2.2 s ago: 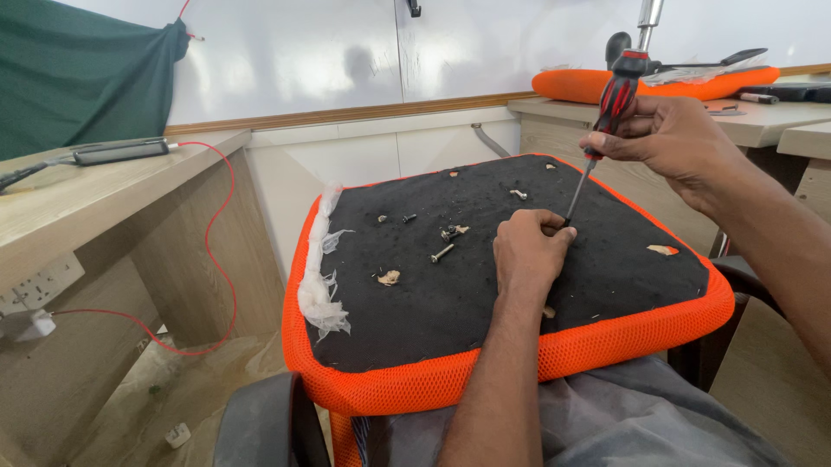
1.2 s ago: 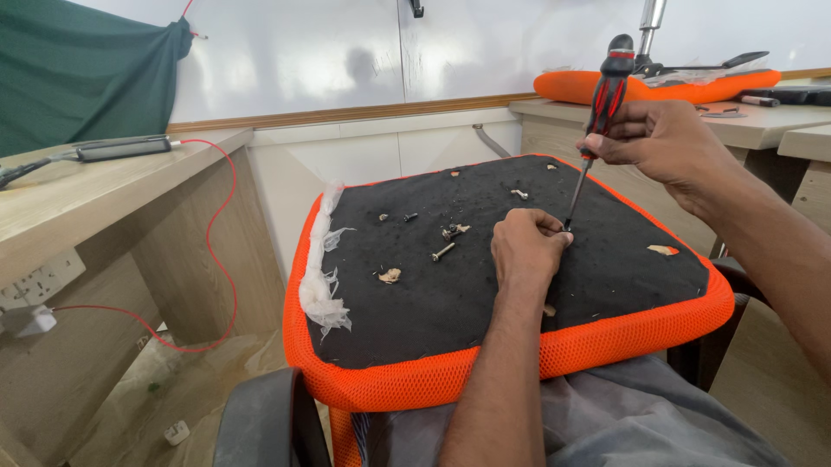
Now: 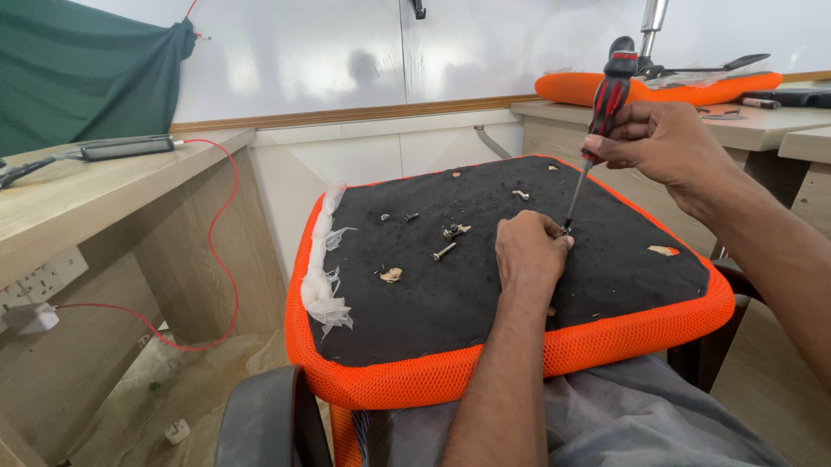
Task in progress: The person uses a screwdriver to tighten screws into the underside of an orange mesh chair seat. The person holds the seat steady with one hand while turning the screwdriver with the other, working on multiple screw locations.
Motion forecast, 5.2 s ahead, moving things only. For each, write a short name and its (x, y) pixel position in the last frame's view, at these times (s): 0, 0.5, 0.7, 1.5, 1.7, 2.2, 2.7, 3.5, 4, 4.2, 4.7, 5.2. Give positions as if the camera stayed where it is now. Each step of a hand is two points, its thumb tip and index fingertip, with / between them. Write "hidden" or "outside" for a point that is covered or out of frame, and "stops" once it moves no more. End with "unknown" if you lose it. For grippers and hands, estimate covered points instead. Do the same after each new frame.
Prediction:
right hand: (595, 147)/(596, 138) (594, 140)/(591, 133) (598, 132)/(588, 124) (602, 137)/(590, 121) (594, 146)/(598, 135) (593, 138)/(593, 132) (595, 129)/(584, 119) (591, 130)/(588, 128) (582, 147)/(590, 139) (587, 139)/(579, 125) (591, 137)/(582, 124) (588, 143)/(583, 129)

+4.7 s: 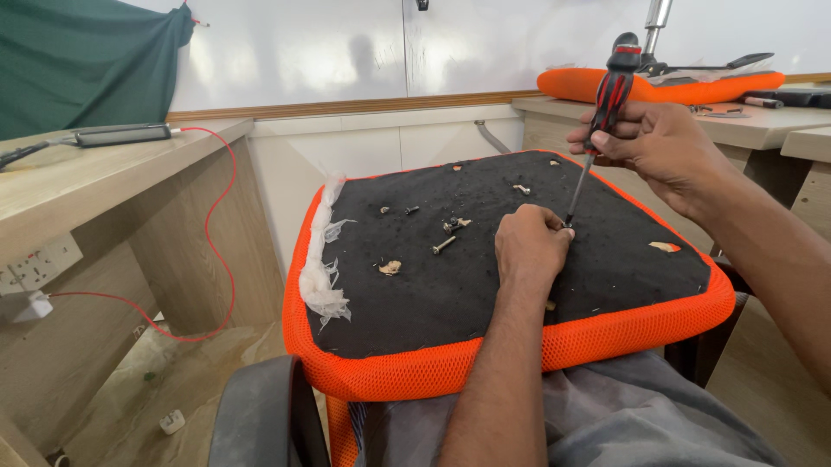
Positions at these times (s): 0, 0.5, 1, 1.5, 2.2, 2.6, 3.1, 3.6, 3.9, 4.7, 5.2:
right hand: (594, 132)/(584, 119) (590, 139)/(585, 124) (590, 141)/(586, 134) (593, 134)/(594, 131) (594, 134)/(583, 128) (596, 135)/(583, 124) (589, 143)/(585, 126) (589, 147)/(592, 134) (599, 138)/(585, 128) stops

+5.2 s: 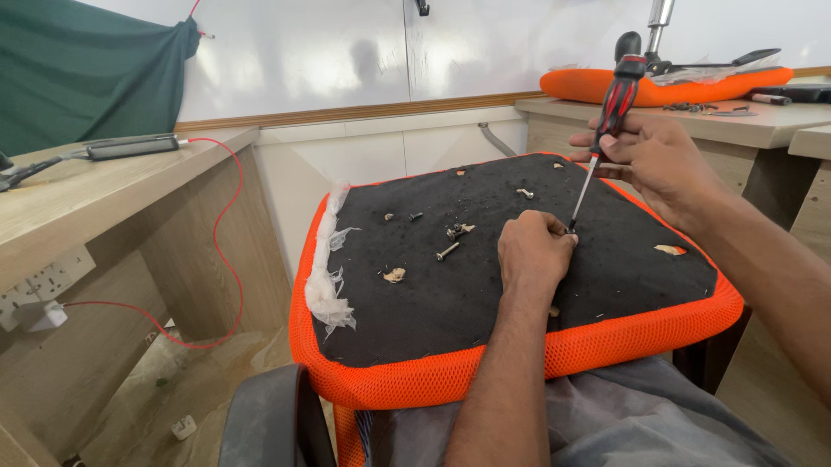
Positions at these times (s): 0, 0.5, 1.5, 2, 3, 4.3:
right hand: (603, 135)/(589, 129) (603, 136)/(584, 134) (603, 137)/(587, 138) (599, 137)/(583, 133) (597, 133)/(579, 145) (597, 142)/(587, 142)

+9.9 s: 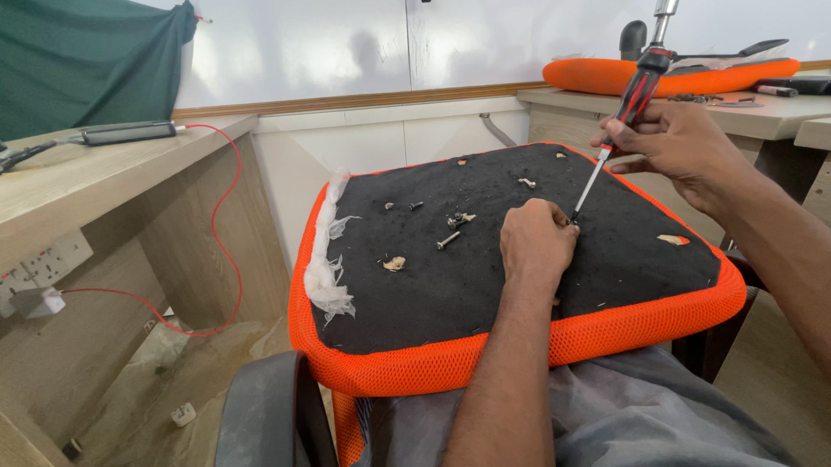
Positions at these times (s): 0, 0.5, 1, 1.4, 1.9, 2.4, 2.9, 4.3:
red and black screwdriver: (623, 119) (615, 118) (621, 119) (617, 119) (605, 118) (604, 116) (611, 116) (598, 117)
right hand: (611, 126)/(605, 135) (608, 128)/(600, 130) (612, 120)/(602, 125) (616, 111)/(601, 119) (598, 124)/(587, 115) (603, 126)/(591, 122) (608, 127)/(598, 121) (597, 128)/(582, 117)

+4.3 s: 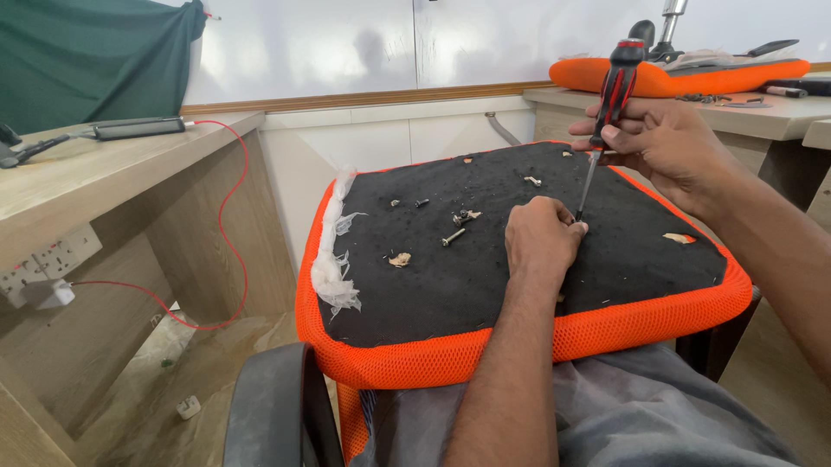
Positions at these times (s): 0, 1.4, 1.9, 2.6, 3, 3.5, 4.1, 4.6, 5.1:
right hand: (605, 126)/(591, 115) (613, 120)/(600, 116) (610, 125)/(600, 125) (605, 138)/(609, 129) (601, 138)/(593, 122) (596, 139)/(602, 137) (601, 130)/(605, 126) (594, 124)/(591, 117) (598, 125)/(592, 121)

